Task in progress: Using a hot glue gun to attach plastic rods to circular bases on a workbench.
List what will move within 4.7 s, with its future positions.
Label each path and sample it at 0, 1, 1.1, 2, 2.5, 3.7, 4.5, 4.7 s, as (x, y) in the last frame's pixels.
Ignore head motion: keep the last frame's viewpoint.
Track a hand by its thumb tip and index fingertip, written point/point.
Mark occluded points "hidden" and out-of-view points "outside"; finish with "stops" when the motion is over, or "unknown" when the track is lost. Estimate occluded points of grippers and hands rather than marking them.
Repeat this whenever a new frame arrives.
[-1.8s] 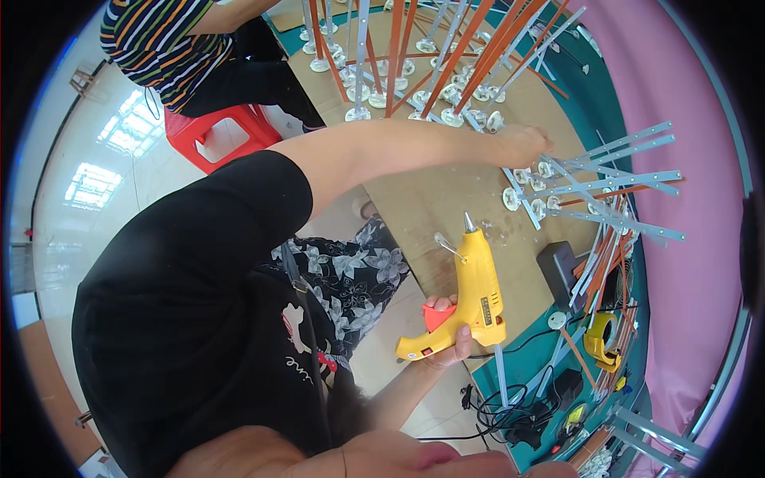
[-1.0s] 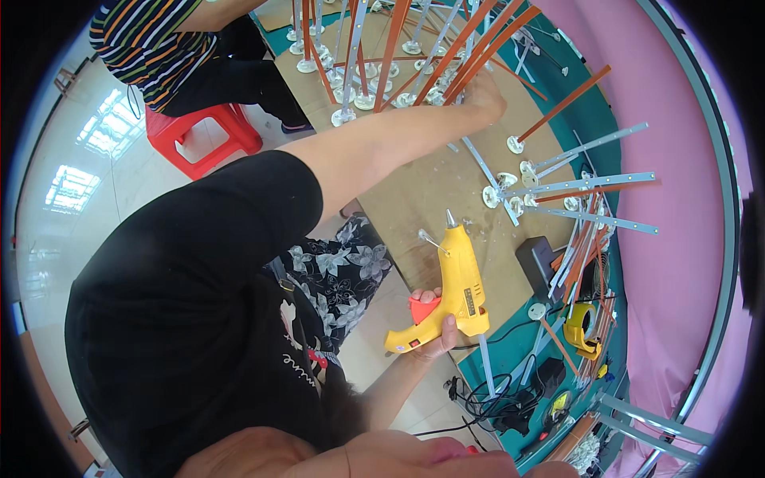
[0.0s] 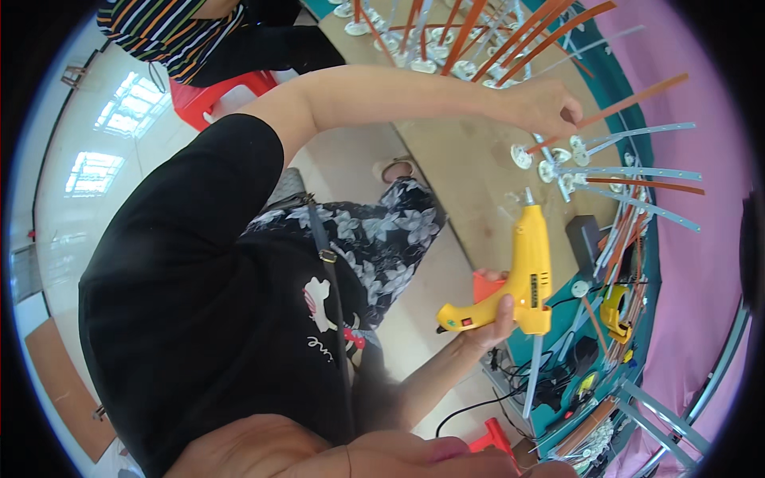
yellow hot glue gun: (527, 278) (511, 264) (511, 264) (516, 259) (522, 261) (503, 263) (505, 259) (503, 255)
gray and orange rod with round base: (604, 114) (582, 162) (582, 162) (580, 153) (582, 165) (571, 147) stops
left hand: (571, 133)/(571, 124) (531, 174)/(536, 173) (532, 174)/(536, 172) (530, 172)/(534, 171) (529, 172)/(535, 171) (519, 167)/(529, 163) stops
right hand: (508, 295)/(511, 270) (485, 267)/(504, 261) (485, 267)/(505, 261) (493, 265)/(508, 260) (499, 266)/(508, 259) (478, 271)/(494, 261) (476, 265)/(509, 253) (476, 263)/(509, 250)

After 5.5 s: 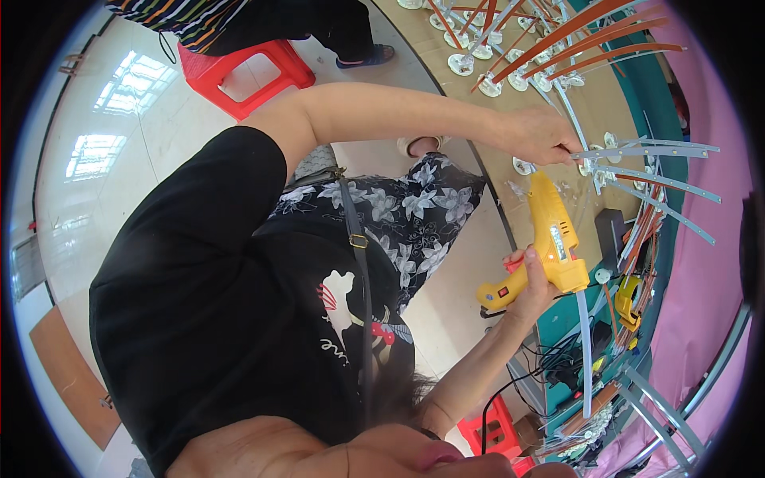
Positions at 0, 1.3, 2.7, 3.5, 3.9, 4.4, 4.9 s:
yellow hot glue gun: (552, 244) (556, 238) (564, 265) stops
gray and orange rod with round base: (616, 152) (613, 153) (666, 96) (633, 66) (628, 60) hidden hidden
left hand: (567, 166)/(574, 166) (567, 166)/(578, 164) (613, 135)/(615, 116) (589, 75)/(588, 68) (589, 83)/(588, 73) (589, 135)/(602, 133) (621, 182)/(622, 176)
right hand: (531, 249)/(546, 242) (537, 254)/(546, 246) (550, 275)/(546, 261) stops

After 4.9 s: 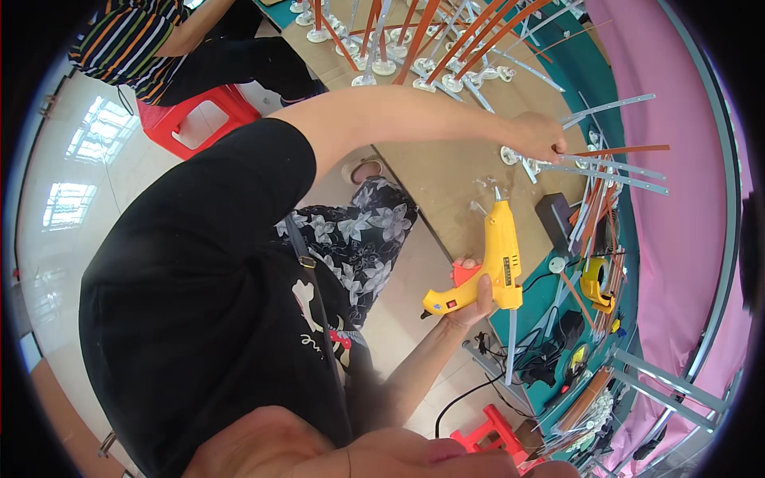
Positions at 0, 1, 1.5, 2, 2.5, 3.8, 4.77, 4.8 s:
yellow hot glue gun: (501, 263) (487, 249) (490, 243) (490, 236) (491, 238) (485, 243) (479, 224) (480, 225)
gray and orange rod with round base: (588, 161) (552, 143) (552, 146) (548, 141) (551, 145) (533, 121) stops
left hand: (554, 164)/(554, 159) (513, 157)/(508, 153) (515, 162)/(510, 158) (509, 158)/(510, 154) (515, 163)/(512, 158) (492, 151)/(489, 144) (484, 141)/(495, 142) (484, 140)/(495, 142)
right hand: (487, 276)/(480, 261) (461, 251)/(474, 244) (466, 248)/(477, 245) (464, 242)/(481, 238) (465, 244)/(483, 238) (461, 251)/(471, 245) (453, 235)/(463, 229) (453, 235)/(463, 229)

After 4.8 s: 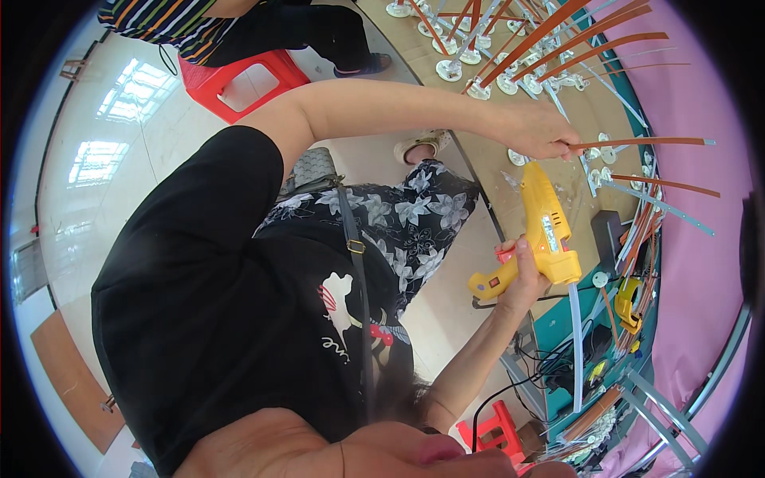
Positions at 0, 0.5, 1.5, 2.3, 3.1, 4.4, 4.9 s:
yellow hot glue gun: (547, 233) (548, 233) (554, 229) (561, 256) (556, 249) (537, 271) (547, 277)
gray and orange rod with round base: (612, 143) (611, 143) (606, 137) (655, 104) (621, 67) (631, 75) (631, 75)
gray and orange rod with round base: hidden hidden hidden (623, 150) (623, 150) (623, 150) (642, 148)
left hand: (563, 150)/(572, 153) (565, 153)/(573, 156) (559, 145)/(572, 151) (613, 125)/(621, 123) (592, 79)/(591, 76) (577, 188)/(579, 188) (603, 164)/(604, 157)
right hand: (522, 239)/(530, 234) (524, 238)/(536, 232) (534, 237)/(545, 230) (550, 276)/(544, 258) (545, 269)/(536, 248) (519, 289)/(521, 270) (524, 288)/(535, 273)

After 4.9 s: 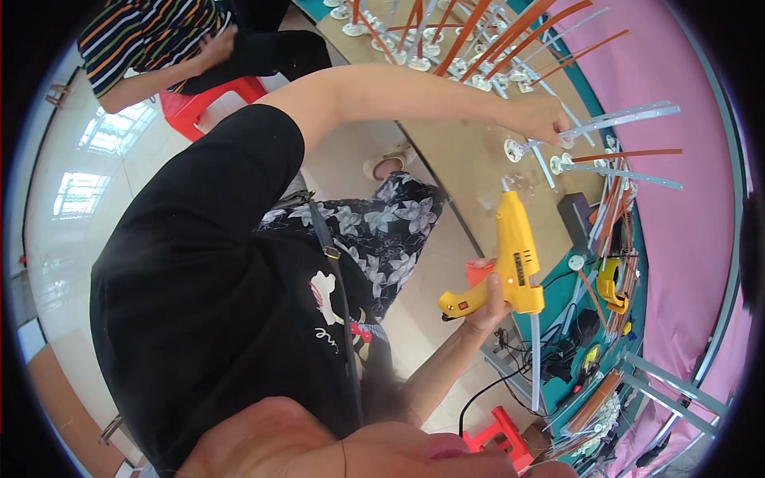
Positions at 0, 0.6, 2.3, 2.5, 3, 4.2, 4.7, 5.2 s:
yellow hot glue gun: (515, 261) (513, 239) (516, 226) (517, 227) (526, 241) (510, 210) stops
gray and orange rod with round base: (596, 125) (574, 131) (570, 130) (570, 129) (570, 131) (560, 119) stops
left hand: (558, 146)/(558, 140) (535, 150)/(529, 146) (531, 150)/(528, 148) (532, 150)/(529, 148) (531, 152)/(530, 148) (515, 137)/(525, 139) (512, 134)/(523, 139) (510, 130)/(522, 137)
right hand: (493, 274)/(503, 259) (490, 243)/(498, 237) (497, 231)/(508, 226) (498, 232)/(508, 227) (508, 245)/(508, 242) (487, 217)/(500, 212) stops

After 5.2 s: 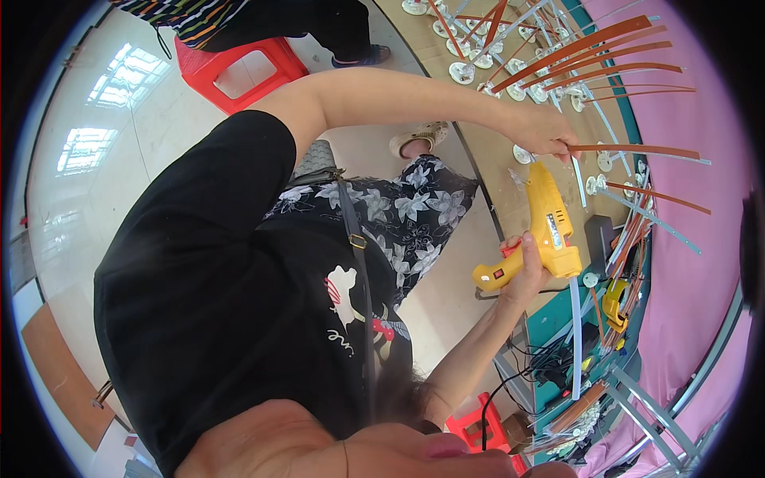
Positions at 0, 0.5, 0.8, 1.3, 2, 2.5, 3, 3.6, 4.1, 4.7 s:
yellow hot glue gun: (549, 228) (551, 229) (551, 227) (551, 231) (564, 249) (557, 247) (556, 245) (558, 250) (554, 250) (554, 268)
gray and orange rod with round base: (611, 147) (612, 141) (611, 142) (610, 138) (620, 99) (607, 75) (609, 90) (617, 88) stops
gray and orange rod with round base: (649, 215) (649, 215) (649, 215) (649, 215) (649, 215) (649, 215) (649, 215) (649, 215) (647, 217) (642, 164)
left hand: (564, 151)/(572, 158) (564, 149)/(572, 154) (562, 149)/(572, 155) (562, 148)/(570, 154) (581, 116)/(586, 114) (566, 99)/(568, 89) (575, 110)/(576, 86) (613, 203)/(626, 191) (632, 215)/(635, 210) (625, 173)/(621, 165)
right hand: (530, 233)/(537, 229) (528, 233)/(545, 226) (528, 233)/(544, 226) (530, 236)/(541, 229) (553, 262)/(547, 247) (551, 264)/(541, 242) (549, 262)/(539, 241) (551, 264)/(540, 244) (547, 266)/(536, 244) (538, 278)/(542, 259)

